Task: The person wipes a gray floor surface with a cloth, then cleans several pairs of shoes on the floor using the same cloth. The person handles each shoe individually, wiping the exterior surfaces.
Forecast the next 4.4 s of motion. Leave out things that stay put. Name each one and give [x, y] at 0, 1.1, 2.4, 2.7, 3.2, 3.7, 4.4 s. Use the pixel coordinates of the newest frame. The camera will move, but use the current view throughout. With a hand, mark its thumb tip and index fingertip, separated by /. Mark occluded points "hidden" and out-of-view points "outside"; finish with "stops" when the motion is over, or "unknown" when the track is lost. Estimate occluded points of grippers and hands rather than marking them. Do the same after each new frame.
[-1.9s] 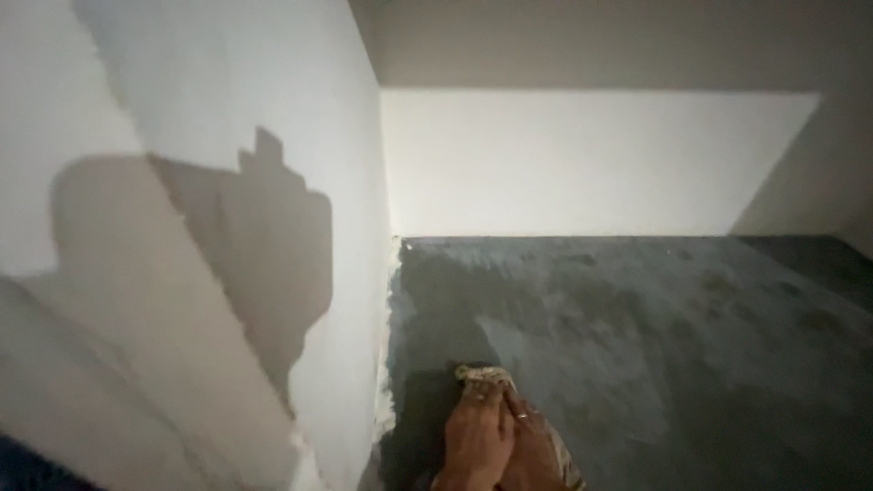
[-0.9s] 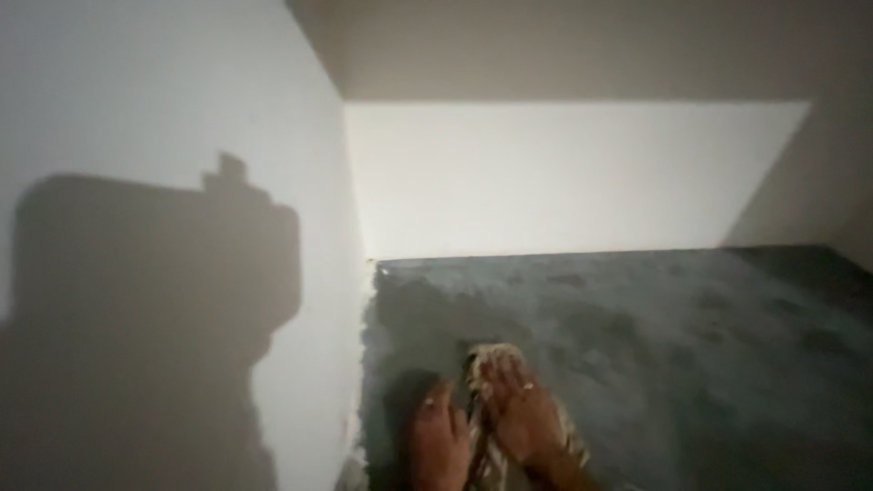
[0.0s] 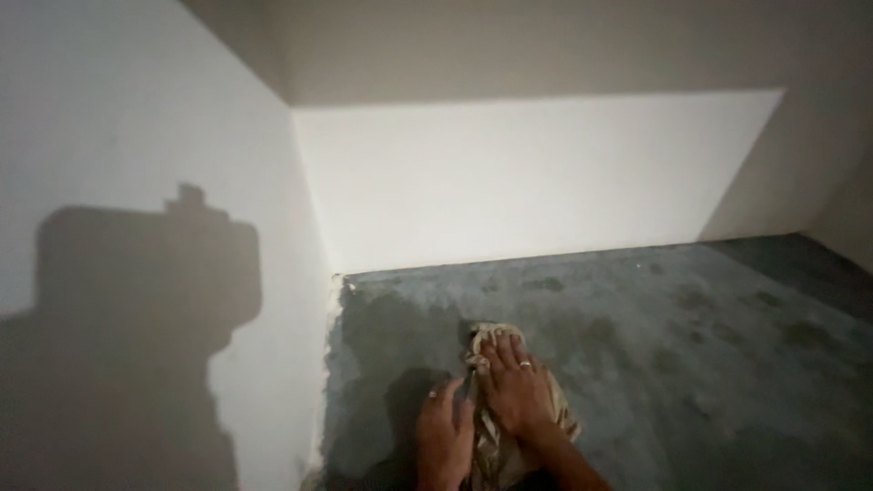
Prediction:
beige cleaning cloth: [516, 402] [545, 431] [566, 404] [584, 423] [599, 422] [617, 418] outside
left hand: [464, 401]/[454, 381] [477, 415]/[455, 391] [481, 400]/[453, 382] [477, 404]/[448, 379] [482, 392]/[459, 378] [488, 391]/[462, 372] [529, 464]/[512, 438]
right hand: [478, 378]/[485, 346] [527, 429]/[532, 393] [554, 402]/[559, 368] [574, 411]/[571, 380] [592, 420]/[593, 383] [592, 384]/[598, 359] [574, 482]/[583, 439]

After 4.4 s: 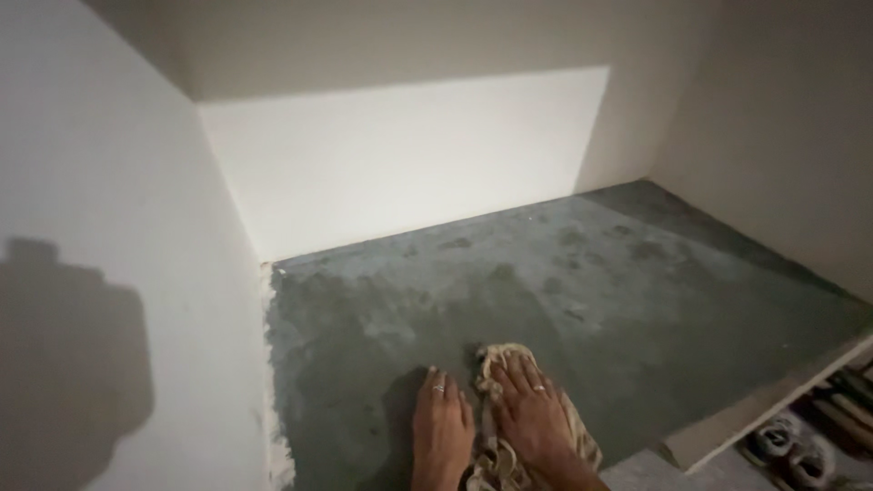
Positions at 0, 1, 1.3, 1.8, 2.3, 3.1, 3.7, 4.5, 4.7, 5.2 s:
beige cleaning cloth: [524, 420] [485, 395] [474, 413] [491, 452] outside outside hidden hidden hidden hidden
left hand: [461, 396]/[445, 380] [447, 407]/[437, 385] [440, 400]/[431, 374] [478, 469]/[469, 422] outside/[634, 467] outside outside unknown
right hand: [498, 400]/[502, 365] [450, 407]/[446, 366] [443, 419]/[437, 380] [474, 478]/[465, 445] outside/[637, 482] outside unknown

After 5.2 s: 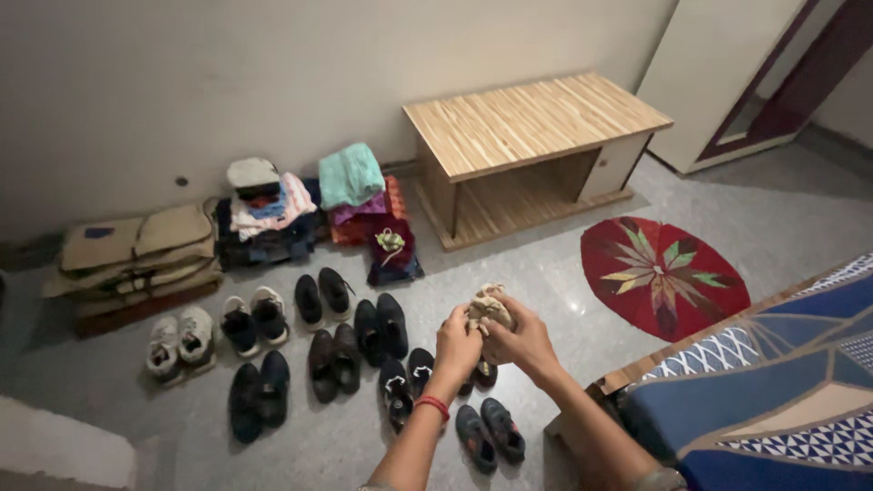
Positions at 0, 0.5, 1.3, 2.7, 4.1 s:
beige cleaning cloth: [487, 314] [499, 375] [496, 400] [499, 439] [483, 457]
gray sneaker with orange N logo: [475, 438] [475, 438] [464, 453] [479, 471] [477, 470]
left hand: [474, 320]/[472, 304] [492, 382]/[489, 367] [480, 438]/[473, 425] [477, 461]/[477, 454] [468, 449]/[469, 448]
right hand: [486, 323]/[489, 294] [498, 384]/[500, 366] [499, 412]/[503, 391] [503, 454]/[498, 438] [489, 472]/[484, 456]

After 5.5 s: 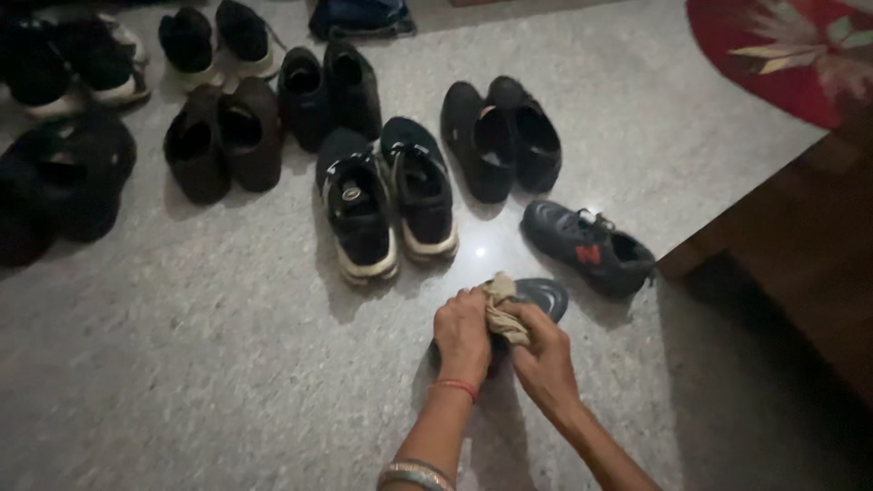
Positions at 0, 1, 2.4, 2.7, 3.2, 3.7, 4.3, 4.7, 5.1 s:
beige cleaning cloth: [503, 311] [504, 296] [508, 300] [509, 295] [509, 302] [513, 309] [518, 326] [511, 360] [512, 288]
gray sneaker with orange N logo: [502, 322] [507, 320] [500, 334] [503, 335] [503, 335] [505, 334] [492, 311] [483, 304] [479, 313]
left hand: [477, 301]/[481, 302] [479, 306]/[484, 306] [485, 312]/[472, 261] [481, 310]/[476, 261] [483, 308]/[476, 281] [482, 312]/[482, 286] [465, 304]/[464, 304] [460, 312]/[455, 316] [454, 304]/[452, 317]
right hand: [515, 338]/[504, 311] [529, 339]/[504, 307] [529, 329]/[508, 307] [530, 338]/[508, 302] [528, 351]/[507, 312] [524, 356]/[504, 323] [522, 355]/[519, 313] [516, 364]/[522, 344] [506, 295]/[517, 274]

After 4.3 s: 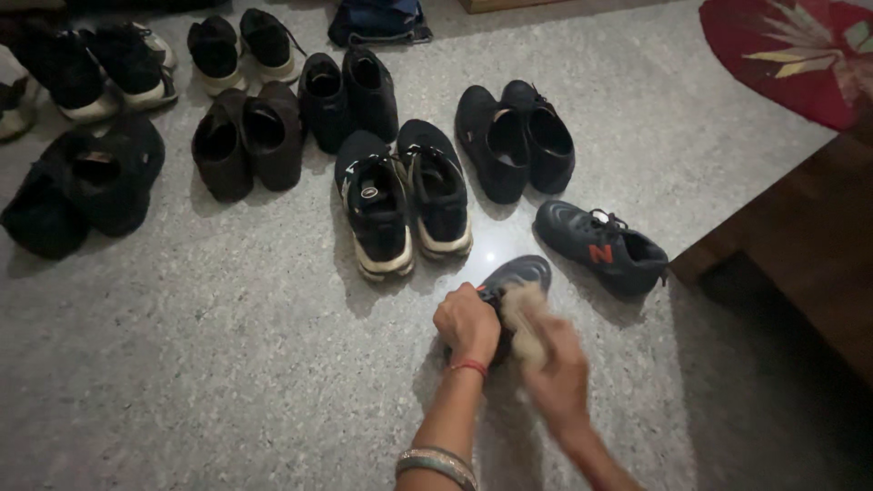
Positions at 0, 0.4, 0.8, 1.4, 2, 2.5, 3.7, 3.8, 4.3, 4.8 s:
beige cleaning cloth: [524, 322] [517, 355] [520, 283] [506, 297] [508, 320] [513, 308] [499, 348] [509, 322] [497, 337] [495, 344]
gray sneaker with orange N logo: [499, 306] [491, 298] [486, 307] [481, 303] [490, 302] [488, 306] [482, 294] [482, 296] [475, 293] [476, 288]
left hand: [472, 298]/[471, 298] [467, 306]/[462, 309] [461, 298]/[459, 311] [461, 303]/[459, 304] [465, 297]/[463, 308] [469, 303]/[469, 309] [457, 294]/[459, 307] [462, 296]/[459, 309] [452, 303]/[455, 310] [451, 299]/[455, 304]
right hand: [526, 351]/[525, 309] [521, 359]/[528, 339] [513, 290]/[524, 269] [503, 321]/[513, 297] [493, 348]/[507, 323] [505, 314]/[515, 295] [482, 377]/[499, 344] [493, 350]/[505, 321] [482, 371]/[500, 341] [484, 373]/[495, 345]

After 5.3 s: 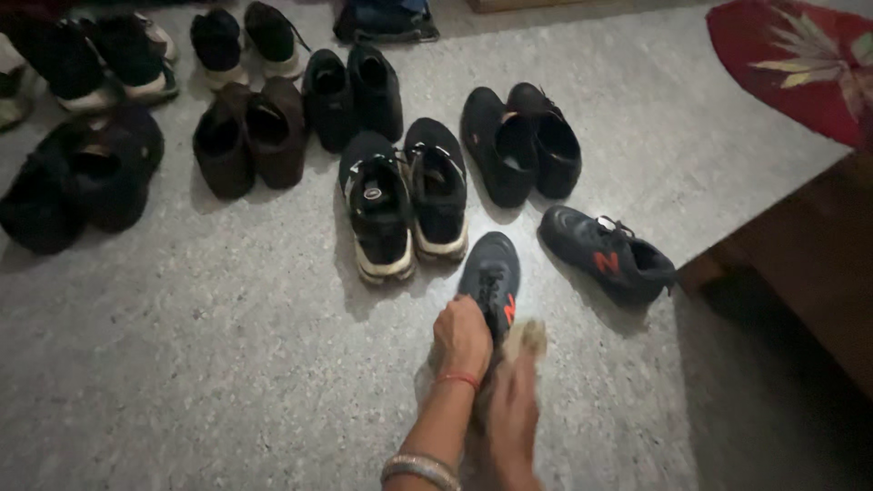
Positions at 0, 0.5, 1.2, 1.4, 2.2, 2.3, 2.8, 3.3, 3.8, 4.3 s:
beige cleaning cloth: [524, 344] [579, 339] [611, 362] [574, 351] [567, 312] [553, 346] [547, 350] [543, 344] [543, 317] [542, 297]
gray sneaker with orange N logo: [487, 297] [508, 303] [504, 355] [514, 355] [509, 351] [510, 344] [510, 338] [507, 335] [498, 338] [498, 341]
left hand: [467, 302]/[468, 311] [509, 326]/[507, 315] [557, 369]/[516, 331] [548, 376]/[522, 320] [526, 344]/[502, 316] [526, 346]/[506, 312] [515, 322]/[497, 306] [507, 316]/[491, 307] [494, 315]/[484, 306] [494, 313]/[487, 304]
right hand: [504, 368]/[518, 346] [593, 325]/[588, 315] [649, 341]/[627, 334] [594, 335]/[580, 333] [555, 322]/[563, 303] [536, 348]/[550, 326] [527, 362]/[544, 339] [519, 365]/[539, 339] [525, 331]/[538, 308] [539, 305]/[555, 278]

